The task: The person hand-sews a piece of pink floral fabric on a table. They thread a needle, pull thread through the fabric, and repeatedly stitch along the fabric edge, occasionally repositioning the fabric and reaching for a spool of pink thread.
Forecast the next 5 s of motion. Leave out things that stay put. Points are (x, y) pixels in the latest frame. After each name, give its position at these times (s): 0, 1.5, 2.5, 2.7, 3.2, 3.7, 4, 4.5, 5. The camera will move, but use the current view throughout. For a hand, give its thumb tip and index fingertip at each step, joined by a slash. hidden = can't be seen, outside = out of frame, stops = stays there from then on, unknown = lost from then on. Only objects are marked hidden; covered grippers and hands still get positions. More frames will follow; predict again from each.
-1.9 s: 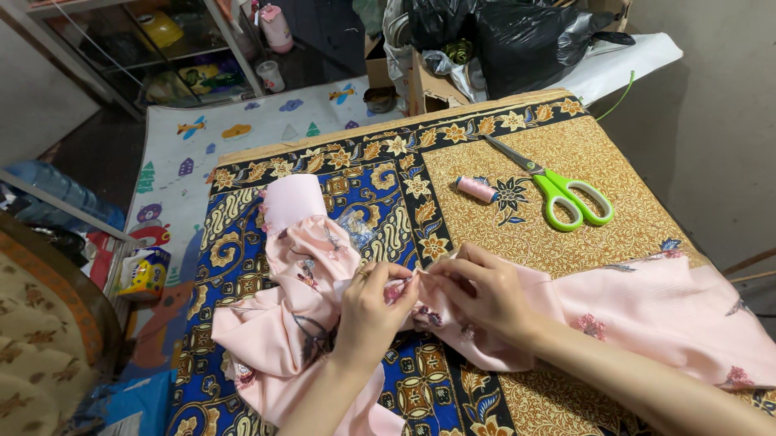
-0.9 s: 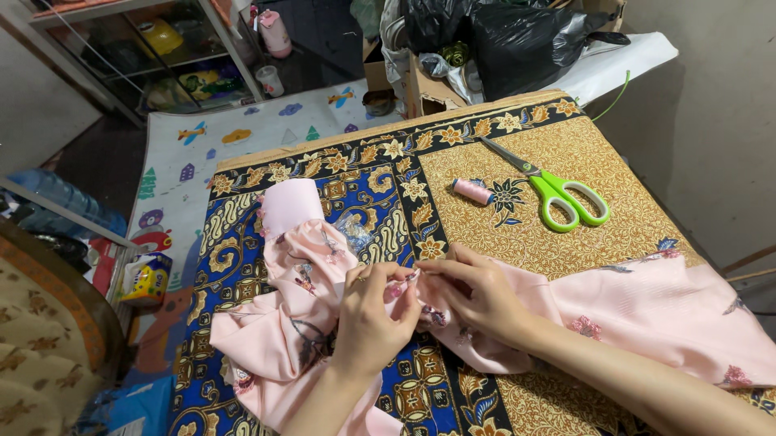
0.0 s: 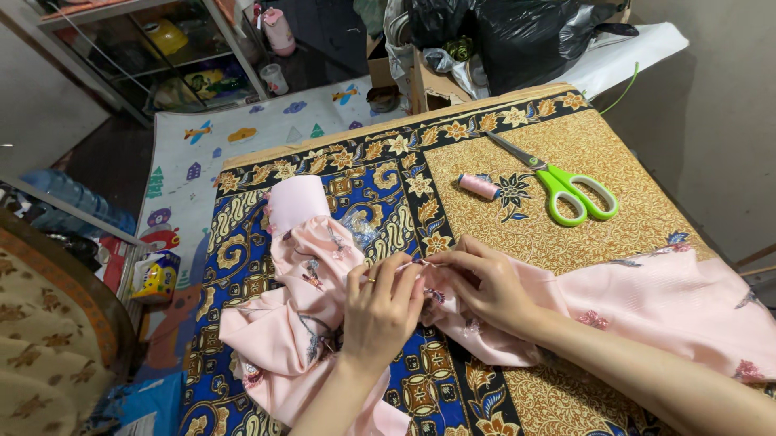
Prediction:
left hand: (421, 280)/(416, 266) (420, 288)/(422, 282) (413, 284)/(420, 278) (413, 286)/(420, 281) (418, 289)/(427, 283) (426, 284)/(427, 278) (425, 280)/(424, 269) (430, 294)/(427, 276) (438, 288)/(431, 279)
right hand: (443, 276)/(431, 260) (445, 286)/(435, 282) (445, 288)/(433, 286) (447, 294)/(437, 291) (446, 297)/(441, 296) (443, 283)/(440, 273) (446, 291)/(431, 269) (448, 286)/(442, 275) (457, 265)/(457, 262)

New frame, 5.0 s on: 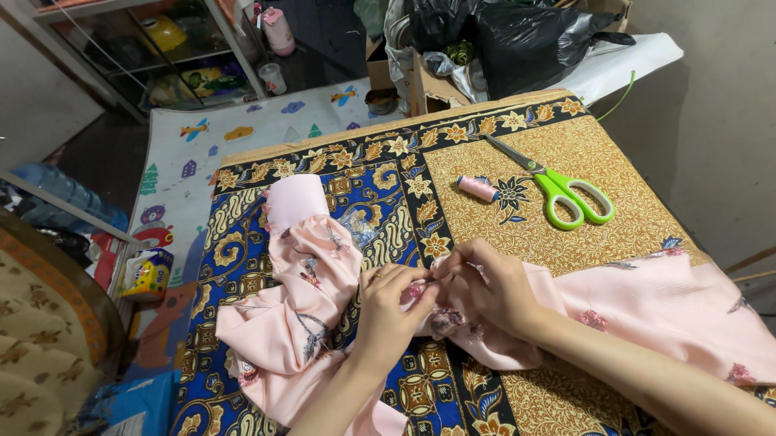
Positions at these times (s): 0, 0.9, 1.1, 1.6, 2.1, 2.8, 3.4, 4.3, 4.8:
pink floral fabric garment: (456, 325) (455, 319) (455, 314) (453, 309) (453, 308) (438, 319) (430, 314) (437, 318) (438, 309)
sewing needle with pink thread: hidden (431, 264) (473, 221) (566, 159) (622, 147) (528, 192) (443, 232) hidden hidden
left hand: (435, 290)/(428, 280) (427, 283)/(423, 273) (419, 275)/(419, 264) (409, 269)/(410, 256) (407, 267)/(407, 256) (396, 281)/(393, 271) (390, 283)/(385, 270) (400, 290)/(398, 278) (401, 277)/(393, 265)
right hand: (454, 267)/(454, 264) (456, 254)/(460, 250) (497, 204)/(499, 208) (602, 126)/(598, 134) (673, 100)/(669, 113) (427, 276)/(426, 260) (446, 235)/(455, 243) (426, 272)/(419, 259) (444, 260)/(444, 252)

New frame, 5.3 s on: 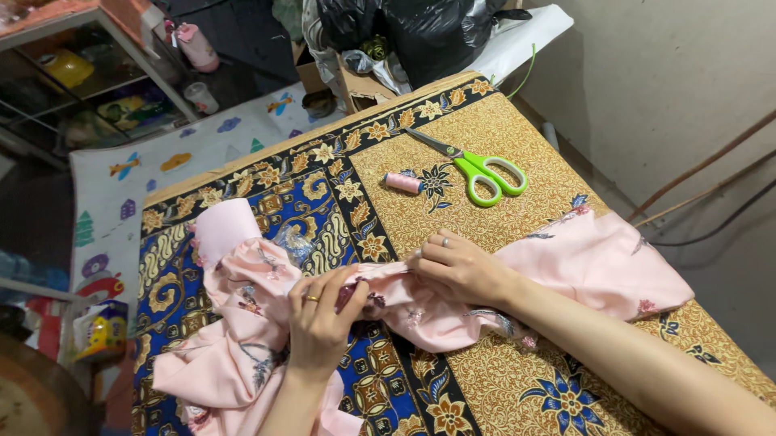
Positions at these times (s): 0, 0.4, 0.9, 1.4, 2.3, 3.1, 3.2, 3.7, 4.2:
pink floral fabric garment: (400, 306) (401, 307) (406, 304) (409, 302) (410, 300) (414, 298) (413, 298) (418, 300) (424, 301)
sewing needle with pink thread: hidden hidden hidden (406, 253) (427, 215) (500, 146) (491, 152) hidden hidden
left hand: (358, 297)/(363, 284) (363, 287)/(357, 273) (363, 307)/(366, 291) (366, 281)/(359, 268) (365, 274)/(362, 265) (373, 277)/(364, 263) (373, 277)/(365, 263) (378, 280)/(371, 272) (384, 283)/(378, 271)
right hand: (421, 283)/(412, 267) (418, 277)/(416, 267) (429, 277)/(411, 249) (420, 262)/(417, 252) (440, 221)/(430, 214) (515, 148)/(502, 145) (506, 155)/(494, 151) (435, 233)/(436, 233) (422, 256)/(422, 252)

